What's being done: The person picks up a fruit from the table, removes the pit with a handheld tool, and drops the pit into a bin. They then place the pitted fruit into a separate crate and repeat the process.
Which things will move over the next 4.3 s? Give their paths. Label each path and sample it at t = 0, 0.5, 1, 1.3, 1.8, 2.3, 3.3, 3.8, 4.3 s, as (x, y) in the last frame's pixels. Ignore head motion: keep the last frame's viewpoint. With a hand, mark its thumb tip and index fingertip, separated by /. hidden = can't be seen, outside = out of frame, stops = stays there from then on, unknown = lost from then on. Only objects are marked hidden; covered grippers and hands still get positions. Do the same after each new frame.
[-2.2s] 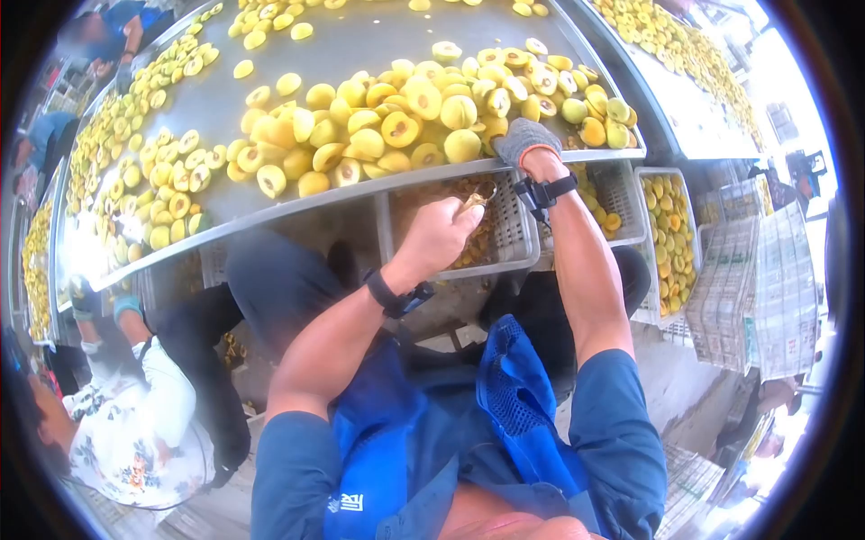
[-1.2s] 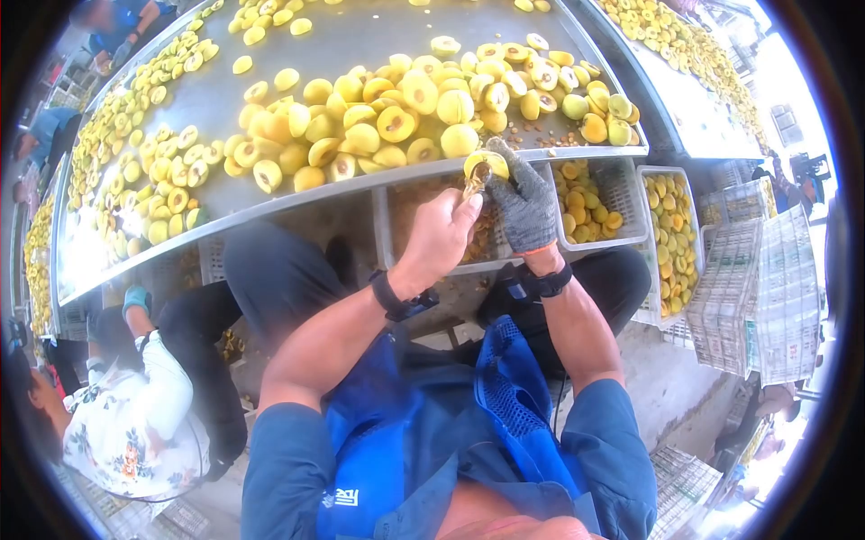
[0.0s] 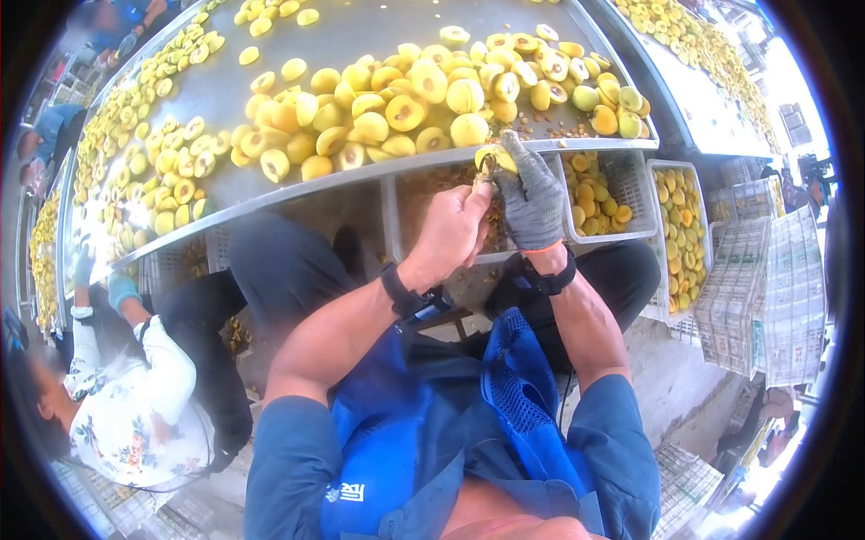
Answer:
wooden-handled pitting tool: (481, 180) (484, 190) (484, 192) (484, 201) (480, 200) (479, 205) (474, 187) (472, 186) (481, 190)
yellow peach half: (469, 130) (469, 130) (469, 130) (469, 130) (469, 130) (469, 130) (503, 153) (490, 160) (499, 165)
left hand: (487, 187)/(485, 218) (490, 189)/(490, 224) (486, 191)/(487, 226) (482, 192)/(485, 227) (474, 192)/(479, 227) (483, 214)/(461, 224) (479, 193)/(482, 220) (480, 189)/(484, 222) (486, 191)/(491, 224)
right hand: (502, 172)/(507, 137) (503, 170)/(502, 133) (501, 173)/(501, 135) (497, 178)/(495, 140) (512, 165)/(506, 143) (600, 150)/(610, 135) (507, 161)/(500, 127) (490, 174)/(498, 136) (496, 178)/(505, 141)

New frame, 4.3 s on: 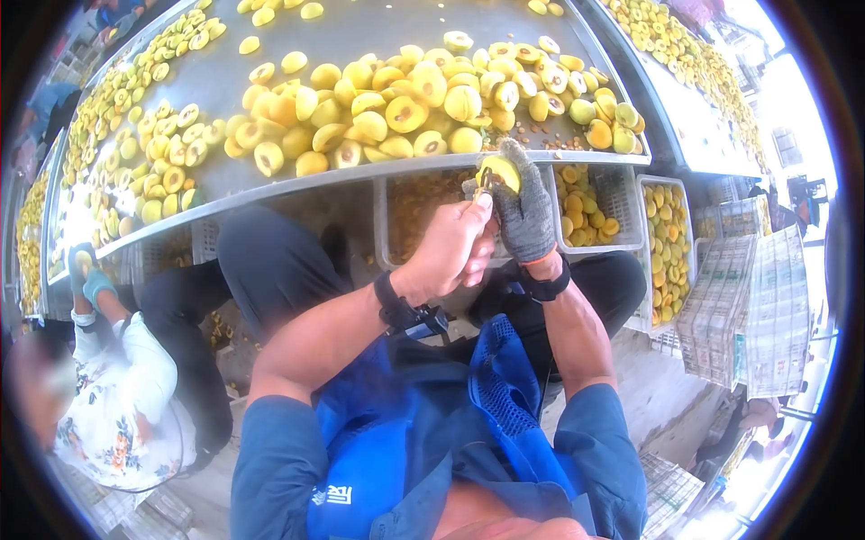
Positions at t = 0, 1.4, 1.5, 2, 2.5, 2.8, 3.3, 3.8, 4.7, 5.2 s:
wooden-handled pitting tool: (481, 197) (503, 222) (505, 222) (505, 229) (506, 231) (510, 232) (502, 251) (466, 205) (441, 188) (480, 182)
yellow peach half: (499, 173) (516, 197) (517, 197) (518, 203) (520, 204) (523, 203) (528, 209) (569, 184) hidden hidden
yellow peach half: (465, 142) (465, 142) (465, 142) (465, 142) (465, 142) (465, 142) (465, 142) (465, 142) (476, 125) (505, 156)
left hand: (486, 198)/(489, 231) (509, 228)/(494, 259) (507, 227)/(494, 261) (511, 234)/(491, 266) (512, 236)/(491, 265) (515, 230)/(494, 269) (500, 231)/(497, 274) (469, 212)/(441, 222) (437, 197)/(425, 204) (482, 196)/(481, 207)
right hand: (495, 186)/(506, 149) (514, 210)/(504, 171) (513, 210)/(506, 172) (515, 216)/(506, 176) (515, 216)/(510, 175) (513, 217)/(511, 176) (525, 225)/(505, 184) (561, 183)/(566, 172) (477, 131)/(480, 115) (501, 172)/(506, 132)

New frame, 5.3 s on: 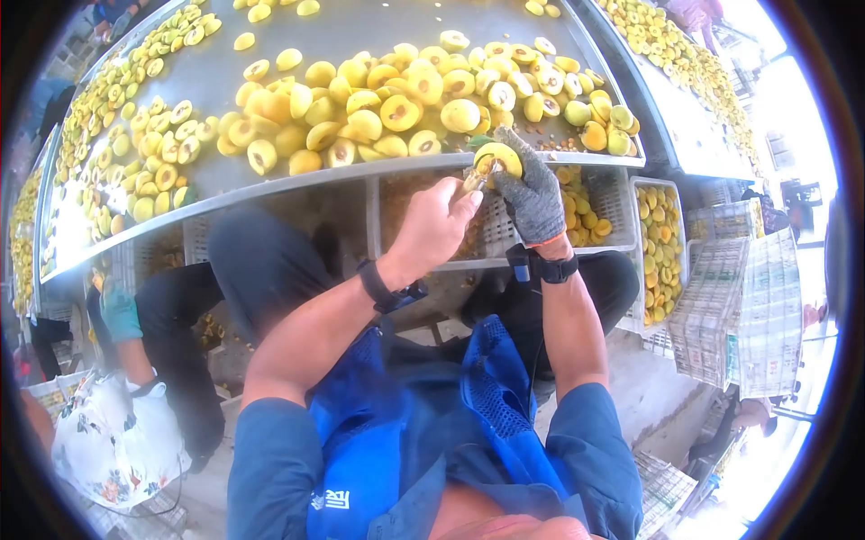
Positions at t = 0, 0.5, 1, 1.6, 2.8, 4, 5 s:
wooden-handled pitting tool: (473, 181) (474, 183) (476, 190) (486, 199) (495, 218) (496, 221) (456, 214)
yellow peach half: (497, 159) (496, 161) (494, 164) (505, 172) (509, 195) (512, 191) (571, 192)
left hand: (477, 194)/(470, 204) (479, 197)/(475, 217) (480, 201)/(470, 224) (490, 210)/(473, 222) (497, 229)/(485, 248) (493, 218)/(487, 248) (453, 228)/(433, 226)
right hand: (493, 173)/(503, 134) (492, 173)/(502, 136) (491, 176)/(503, 137) (503, 183)/(509, 143) (511, 205)/(505, 171) (506, 205)/(508, 168) (562, 183)/(571, 171)

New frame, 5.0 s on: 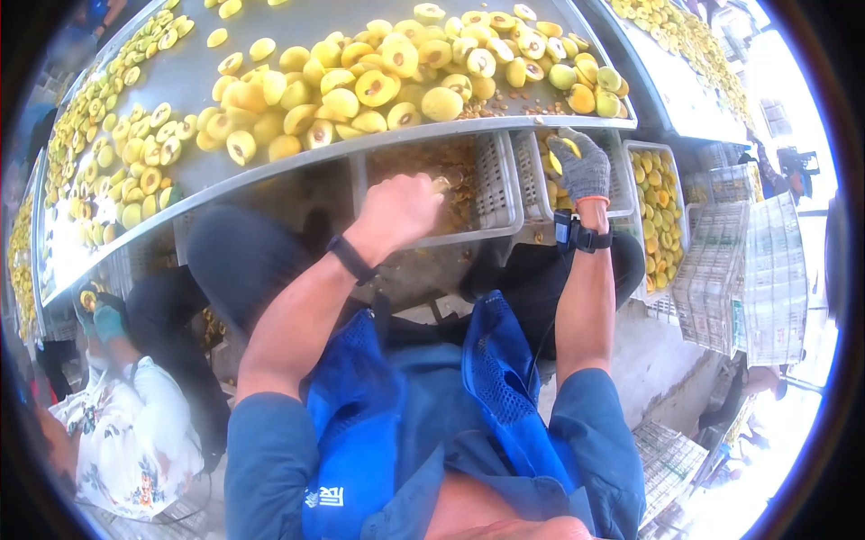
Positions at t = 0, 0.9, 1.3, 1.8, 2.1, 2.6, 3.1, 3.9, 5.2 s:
wooden-handled pitting tool: (441, 185) (435, 178) (430, 149) (442, 152) (445, 156) (454, 163) (465, 170) (468, 179) (451, 177)
yellow peach half: (404, 117) (400, 114) (449, 113) (455, 130) (459, 132) (464, 135) (470, 148) (480, 154) hidden
left hand: (438, 199)/(419, 199) (436, 197)/(416, 195) (433, 163)/(423, 178) (449, 160)/(434, 181) (451, 166)/(436, 178) (462, 164)/(460, 198) (474, 171)/(467, 202) (474, 182)/(463, 214) (456, 188)/(432, 200)
right hand: (550, 146)/(559, 134) (403, 111)/(392, 91) (456, 118)/(457, 81) (461, 139)/(464, 101) (468, 140)/(469, 95) (475, 145)/(465, 103) (477, 148)/(467, 115) (490, 155)/(478, 122) (528, 116)/(532, 101)

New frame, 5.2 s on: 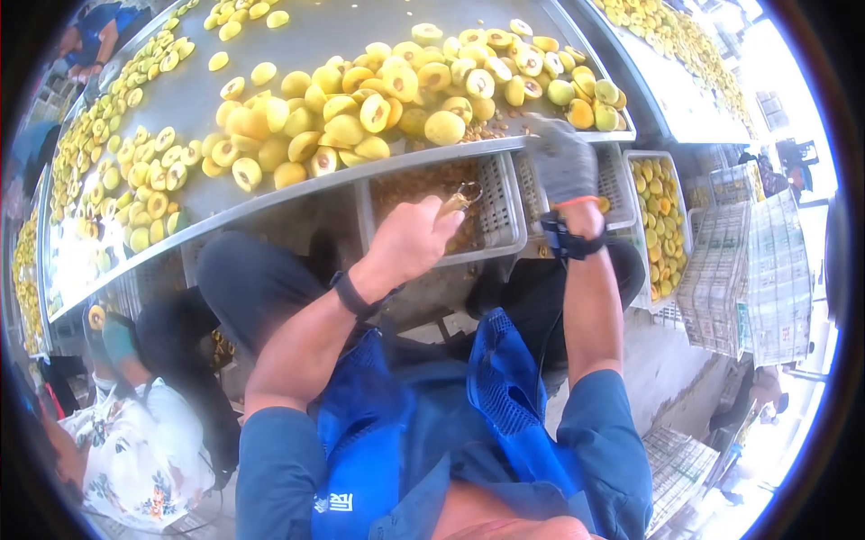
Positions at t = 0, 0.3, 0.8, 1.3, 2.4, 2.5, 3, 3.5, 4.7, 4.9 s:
wooden-handled pitting tool: (454, 204) (429, 177) (385, 138) (380, 130) (406, 127) (401, 136) (374, 109) (413, 102) (477, 161) (479, 161)
yellow peach, split into a half: (445, 128) (438, 119) (420, 140) (424, 140) (436, 164) (431, 169) (468, 122) (493, 127) (492, 133) (493, 135)
left hand: (459, 214)/(436, 226) (439, 186)/(423, 199) (424, 148)/(414, 150) (422, 142)/(421, 155) (430, 137)/(435, 160) (421, 136)/(436, 156) (382, 112)/(405, 127) (435, 125)/(431, 126) (485, 174)/(470, 184) (486, 177)/(470, 189)
right hand: (528, 138)/(531, 122) (432, 127)/(449, 116) (432, 169)/(418, 111) (421, 170)/(433, 109) (438, 189)/(444, 137) (445, 186)/(439, 144) (467, 148)/(478, 94) (494, 140)/(498, 102) (497, 145)/(509, 108) (499, 146)/(505, 109)

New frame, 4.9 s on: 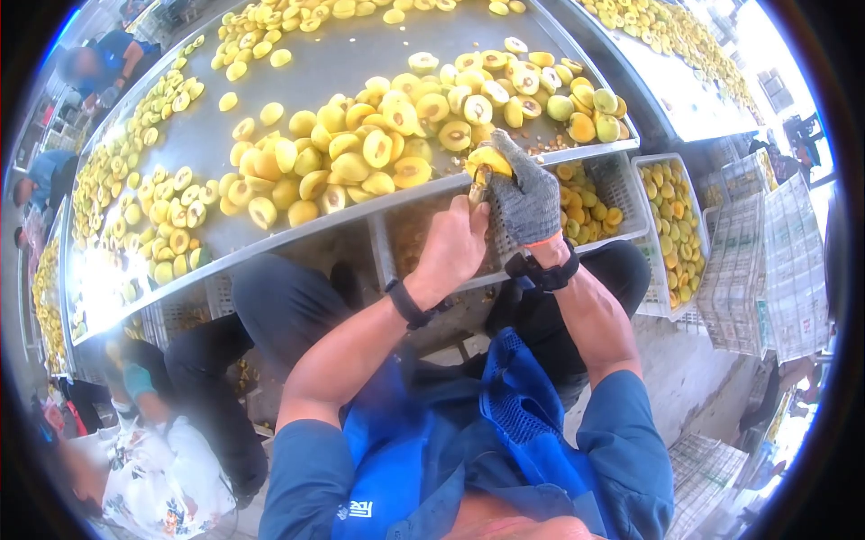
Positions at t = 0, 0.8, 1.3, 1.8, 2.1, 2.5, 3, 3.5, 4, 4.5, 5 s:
wooden-handled pitting tool: (477, 190) (471, 206) (438, 230) (455, 224) (438, 219) (422, 205) (435, 207) (438, 207) (445, 209) (454, 213) (457, 215)
yellow peach, split into a half: (488, 163) (485, 165) (544, 187) hidden hidden hidden hidden hidden hidden hidden hidden
yellow peach half: (411, 171) (411, 171) (411, 171) (411, 171) (403, 169) (439, 161) (446, 179) (446, 177) (452, 181) (458, 184) (459, 186)
left hand: (484, 206)/(471, 218) (468, 203)/(484, 232) (436, 245)/(416, 243) (463, 242)/(454, 228) (442, 234)/(434, 228) (421, 211)/(440, 228) (437, 211)/(453, 235) (441, 209)/(453, 234) (449, 211)/(457, 238) (461, 218)/(457, 243) (467, 219)/(466, 246)
right hand: (495, 174)/(498, 136) (486, 176)/(482, 138) (547, 191)/(542, 166) (426, 174)/(431, 156) (401, 173)/(414, 152) (443, 173)/(441, 137) (452, 194)/(457, 155) (454, 196)/(456, 156) (460, 199)/(461, 159) (469, 198)/(461, 158) (470, 201)/(461, 160)

